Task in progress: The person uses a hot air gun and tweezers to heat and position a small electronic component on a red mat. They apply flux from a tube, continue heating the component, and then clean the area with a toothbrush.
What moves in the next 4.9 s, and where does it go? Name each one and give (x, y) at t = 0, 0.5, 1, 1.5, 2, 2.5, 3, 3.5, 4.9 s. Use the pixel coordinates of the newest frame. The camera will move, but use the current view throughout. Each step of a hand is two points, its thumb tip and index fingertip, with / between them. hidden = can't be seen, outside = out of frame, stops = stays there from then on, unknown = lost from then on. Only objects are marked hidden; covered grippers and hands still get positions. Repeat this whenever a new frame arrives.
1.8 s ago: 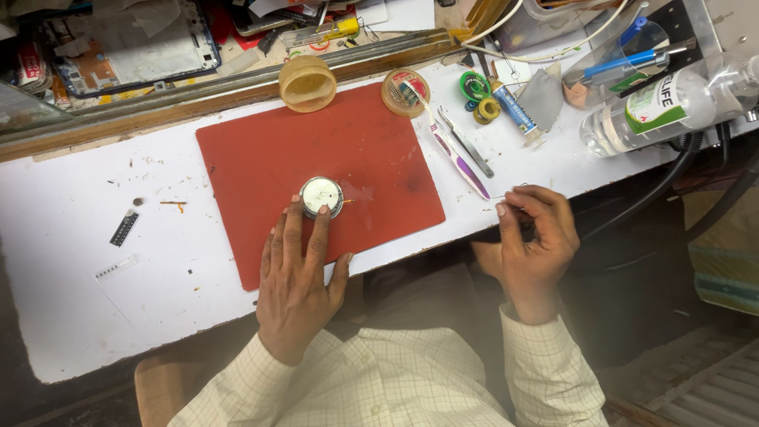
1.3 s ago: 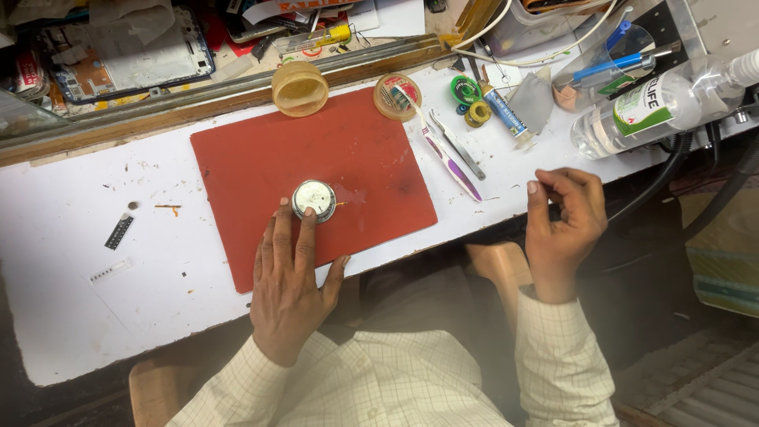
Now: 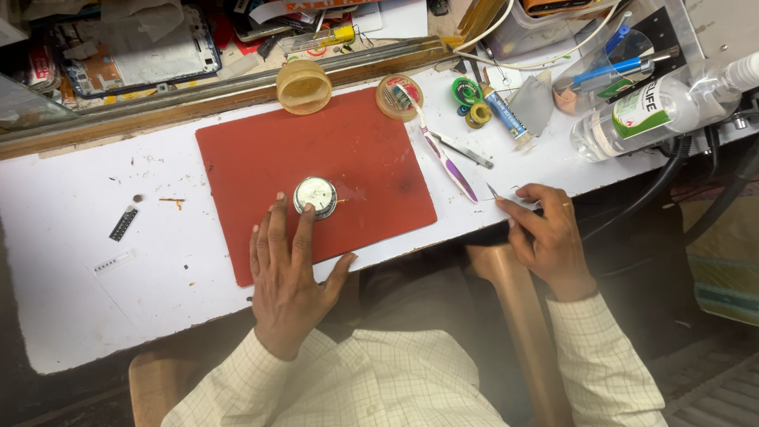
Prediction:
thin metal blade tool: (496, 195) (506, 207) (506, 210) (494, 215) (426, 224) (347, 210) stops
left hand: (356, 255)/(312, 204) (402, 228)/(381, 208) (386, 205)/(374, 216) (396, 245)/(385, 243) (331, 252)/(308, 234) (332, 254)/(317, 242) stops
right hand: (511, 223)/(499, 201) (505, 224)/(511, 214) (509, 222)/(516, 214) (497, 224)/(504, 221) (427, 227)/(429, 222) (356, 220)/(354, 212) stops

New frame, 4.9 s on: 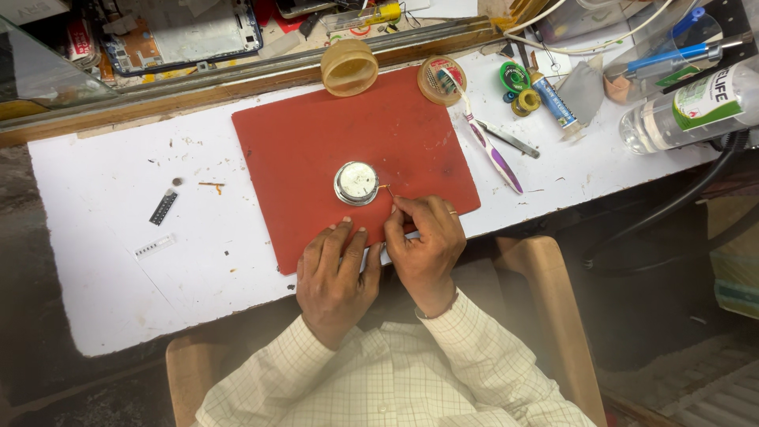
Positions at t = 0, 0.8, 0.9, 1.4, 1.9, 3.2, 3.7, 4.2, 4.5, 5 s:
thin metal blade tool: (391, 197) (392, 196) (391, 195) (391, 196) (408, 185) (401, 184) stops
left hand: (374, 242)/(361, 230) (374, 242)/(361, 229) (374, 242)/(361, 230) (375, 241)/(360, 230) (374, 243)/(360, 232) (391, 244)/(370, 206) stops
right hand: (399, 206)/(397, 200) (397, 207)/(397, 200) (398, 207)/(397, 200) (399, 208)/(397, 199) (424, 190)/(422, 179) (412, 185)/(410, 178) unknown

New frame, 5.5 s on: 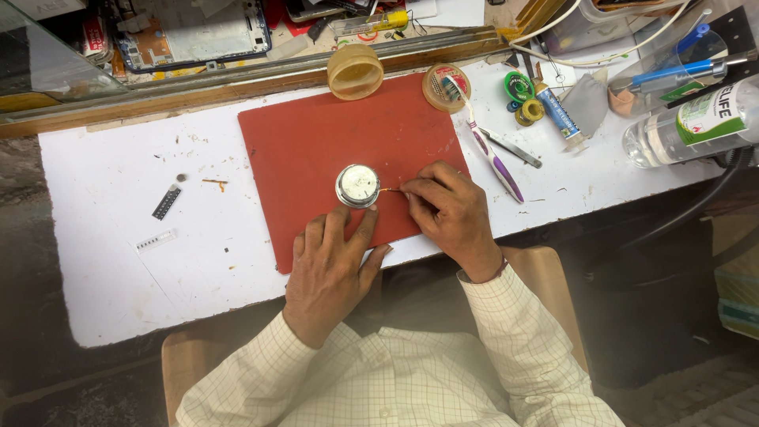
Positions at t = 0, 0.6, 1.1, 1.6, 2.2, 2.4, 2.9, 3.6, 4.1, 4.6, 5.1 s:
right hand: (409, 190)/(408, 184) (412, 204)/(411, 196) (398, 207)/(399, 206) stops

